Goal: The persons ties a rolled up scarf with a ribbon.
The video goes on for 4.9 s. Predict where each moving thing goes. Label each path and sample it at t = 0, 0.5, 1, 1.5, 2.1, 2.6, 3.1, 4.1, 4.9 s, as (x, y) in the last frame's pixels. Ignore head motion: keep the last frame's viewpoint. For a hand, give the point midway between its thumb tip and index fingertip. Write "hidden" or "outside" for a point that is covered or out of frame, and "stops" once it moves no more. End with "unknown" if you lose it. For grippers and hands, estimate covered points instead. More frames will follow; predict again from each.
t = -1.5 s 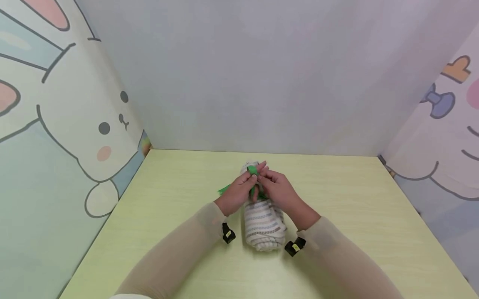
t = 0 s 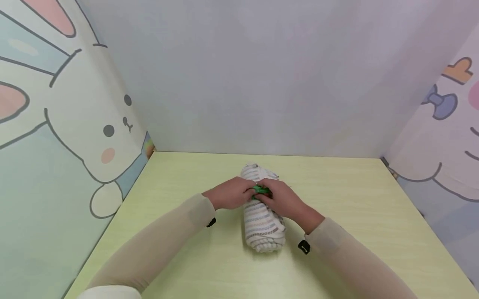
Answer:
left hand: (254, 197) (256, 192) (257, 175) (255, 176) (253, 176) (244, 171) (242, 182) (222, 193) (204, 198)
right hand: (255, 196) (263, 194) (265, 184) (267, 182) (265, 180) (285, 173) (290, 180) (313, 185) (323, 192)

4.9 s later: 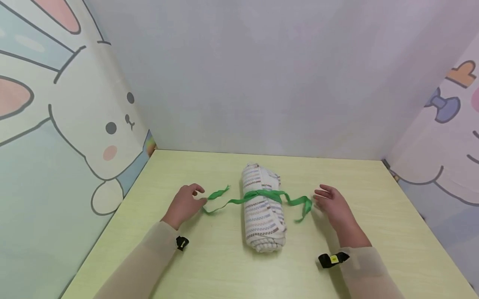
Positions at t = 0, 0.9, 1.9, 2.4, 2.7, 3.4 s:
left hand: (204, 197) (248, 204) (232, 199) (217, 201) (203, 199) (179, 193)
right hand: (322, 193) (277, 197) (290, 198) (306, 194) (317, 192) (333, 196)

